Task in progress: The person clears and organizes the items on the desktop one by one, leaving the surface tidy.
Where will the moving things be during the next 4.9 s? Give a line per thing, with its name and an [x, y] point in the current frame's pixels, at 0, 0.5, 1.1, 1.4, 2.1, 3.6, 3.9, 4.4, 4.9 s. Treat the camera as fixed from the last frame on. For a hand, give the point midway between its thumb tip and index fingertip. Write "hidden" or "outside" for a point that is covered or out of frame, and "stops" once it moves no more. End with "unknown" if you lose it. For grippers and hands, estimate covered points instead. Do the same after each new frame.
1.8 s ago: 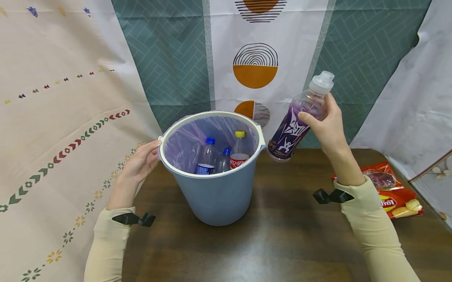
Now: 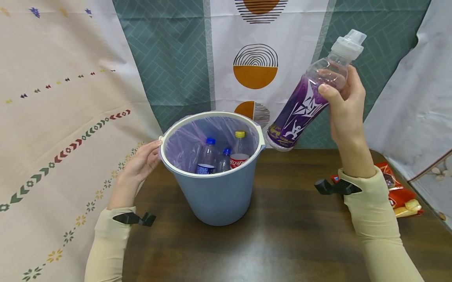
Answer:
purple-labeled plastic bottle with white cap: [314, 95] [314, 85] [278, 98] [254, 116] [232, 142] [217, 159] stops
right hand: [326, 73] [329, 65] [292, 81] [264, 98] [228, 122] [250, 121] [265, 119] [286, 123] [293, 130]

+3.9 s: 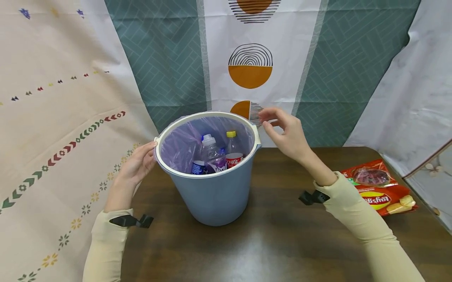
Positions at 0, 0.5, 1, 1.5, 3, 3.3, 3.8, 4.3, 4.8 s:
right hand: [260, 119] [281, 123] [288, 129] [290, 140] [316, 162] [330, 158] [356, 152] [376, 157] [388, 165]

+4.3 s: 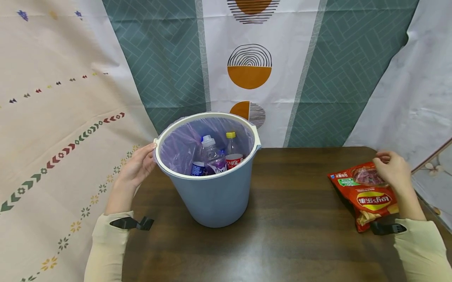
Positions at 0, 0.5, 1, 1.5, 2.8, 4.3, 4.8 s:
red Lay's chip bag: [370, 190] [370, 190] [370, 190] [368, 190] [344, 188] [328, 161] [326, 155]
right hand: [376, 156] [388, 165] [402, 174] [396, 189] [371, 191] [357, 169] [350, 165]

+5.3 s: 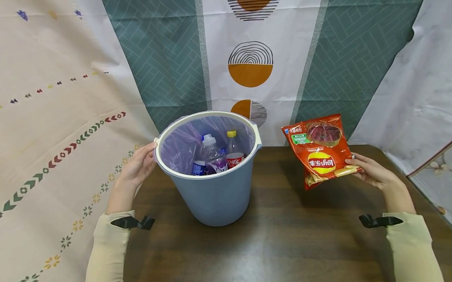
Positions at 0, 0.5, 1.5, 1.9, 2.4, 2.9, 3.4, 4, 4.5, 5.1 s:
red Lay's chip bag: [322, 150] [317, 144] [307, 135] [305, 126] [299, 117] [293, 104] [275, 94] [250, 90] [223, 103] [213, 139]
right hand: [345, 157] [342, 153] [333, 144] [331, 135] [326, 125] [317, 113] [301, 105] [277, 99] [257, 101] [240, 122]

